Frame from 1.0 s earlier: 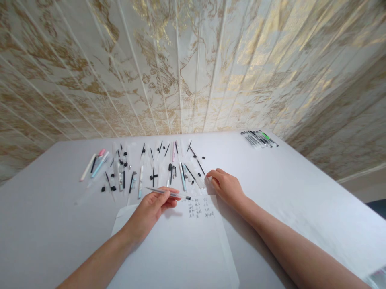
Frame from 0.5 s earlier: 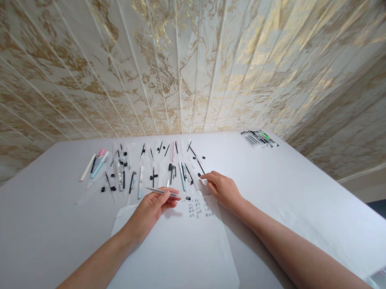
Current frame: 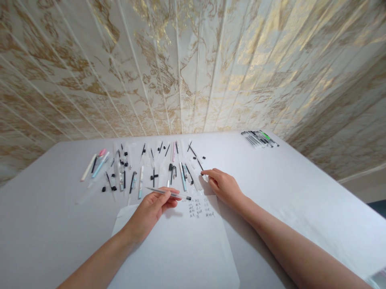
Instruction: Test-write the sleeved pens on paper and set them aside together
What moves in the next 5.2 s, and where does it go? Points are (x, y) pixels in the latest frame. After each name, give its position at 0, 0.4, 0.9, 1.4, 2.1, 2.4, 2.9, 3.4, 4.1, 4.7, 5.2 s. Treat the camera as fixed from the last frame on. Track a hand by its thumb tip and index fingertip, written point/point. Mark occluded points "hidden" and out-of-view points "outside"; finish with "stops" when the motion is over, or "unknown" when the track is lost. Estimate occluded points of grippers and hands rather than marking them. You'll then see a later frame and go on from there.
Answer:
right hand: (212, 178)/(202, 174) (205, 169)/(195, 165) (214, 162)/(207, 159) (209, 169)/(203, 171) (209, 168)/(202, 170) (210, 168)/(204, 170) (206, 164)/(199, 165) (203, 166)/(200, 167) (180, 193)/(176, 195) (177, 195)/(174, 198) (181, 193)/(169, 193)

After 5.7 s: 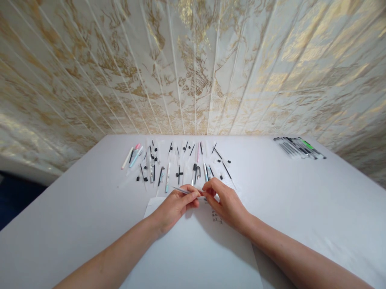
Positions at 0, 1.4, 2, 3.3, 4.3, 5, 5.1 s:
clear pen with black end plug: (191, 194) (203, 187) (235, 184) (231, 210) (230, 219) stops
small clear pen cap: hidden hidden (194, 197) (186, 197) (179, 204) stops
left hand: (199, 193)/(199, 198) (189, 184)/(189, 185) (198, 196)/(198, 199) (193, 197)/(194, 199) (181, 209)/(179, 220) (181, 208)/(179, 216) (181, 208)/(178, 217)
right hand: (207, 194)/(205, 195) (216, 188)/(210, 187) (238, 162)/(234, 170) (221, 200)/(223, 204) (212, 200)/(209, 205) (208, 206)/(213, 215) (208, 206)/(213, 215)

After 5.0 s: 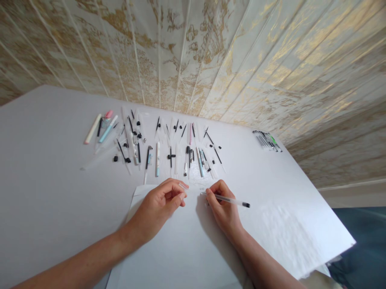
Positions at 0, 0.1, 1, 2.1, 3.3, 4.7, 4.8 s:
right hand: (207, 190)/(212, 198) (207, 190)/(211, 198) (206, 190)/(211, 198) (208, 189)/(212, 196) (209, 190)/(214, 197) (216, 194)/(210, 193) (215, 196)/(210, 197)

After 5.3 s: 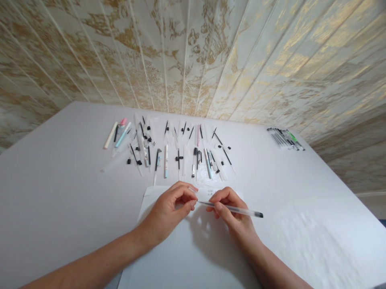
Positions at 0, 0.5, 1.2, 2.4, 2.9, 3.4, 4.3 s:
clear pen with black end plug: (231, 209) (230, 208) (229, 207) (247, 197) (260, 194) (253, 194) (252, 192)
small clear pen cap: (192, 191) (192, 192) (193, 192) (194, 193) (211, 188) (216, 190) (220, 196)
left hand: (195, 202)/(196, 205) (194, 202)/(196, 206) (195, 203)/(197, 208) (195, 192)/(199, 187) (210, 184)/(209, 185) (210, 185)/(209, 187) (216, 195)/(214, 201)
right hand: (215, 202)/(214, 205) (214, 201)/(213, 205) (212, 201)/(212, 206) (229, 186)/(218, 188) (237, 185)/(234, 192) (234, 187)/(232, 194) (233, 185)/(230, 194)

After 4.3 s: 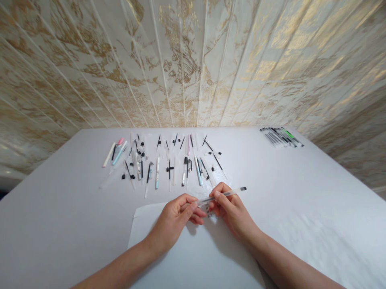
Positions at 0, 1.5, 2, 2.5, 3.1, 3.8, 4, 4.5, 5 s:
clear pen with black end plug: (221, 196) (269, 146) (271, 140) (267, 136) stops
right hand: (214, 190)/(213, 199) (267, 148)/(268, 147) (270, 147)/(275, 144) (272, 144)/(273, 144) (231, 185)/(230, 186) (235, 201)/(234, 199) (235, 201)/(237, 201) (243, 190)/(246, 193) (227, 172)/(230, 173)

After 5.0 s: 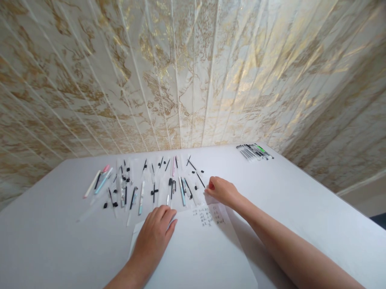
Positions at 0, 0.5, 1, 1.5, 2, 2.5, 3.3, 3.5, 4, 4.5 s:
thin black ink refill: (201, 181) (202, 180) (205, 169) (208, 166) (198, 179) (198, 183) (184, 190) (180, 197) (180, 191) (178, 199)
clear empty pen barrel: hidden hidden hidden hidden hidden hidden (183, 207) (177, 210) (151, 196) (145, 193)
left hand: (173, 220)/(177, 216) (174, 218)/(177, 217) (175, 217)/(178, 221) (175, 218)/(178, 223) (175, 218)/(179, 223) (176, 218)/(179, 224) (176, 212)/(179, 209) (177, 211)/(180, 212) (152, 194)/(153, 198) (145, 190)/(146, 194)
right hand: (209, 189)/(212, 190) (210, 187)/(209, 190) (211, 179)/(207, 179) (207, 177)/(205, 177) (199, 198)/(198, 193) (199, 199)/(200, 195) (187, 208)/(191, 208) (184, 217)/(186, 216) (192, 204)/(185, 206) (194, 206)/(186, 211)

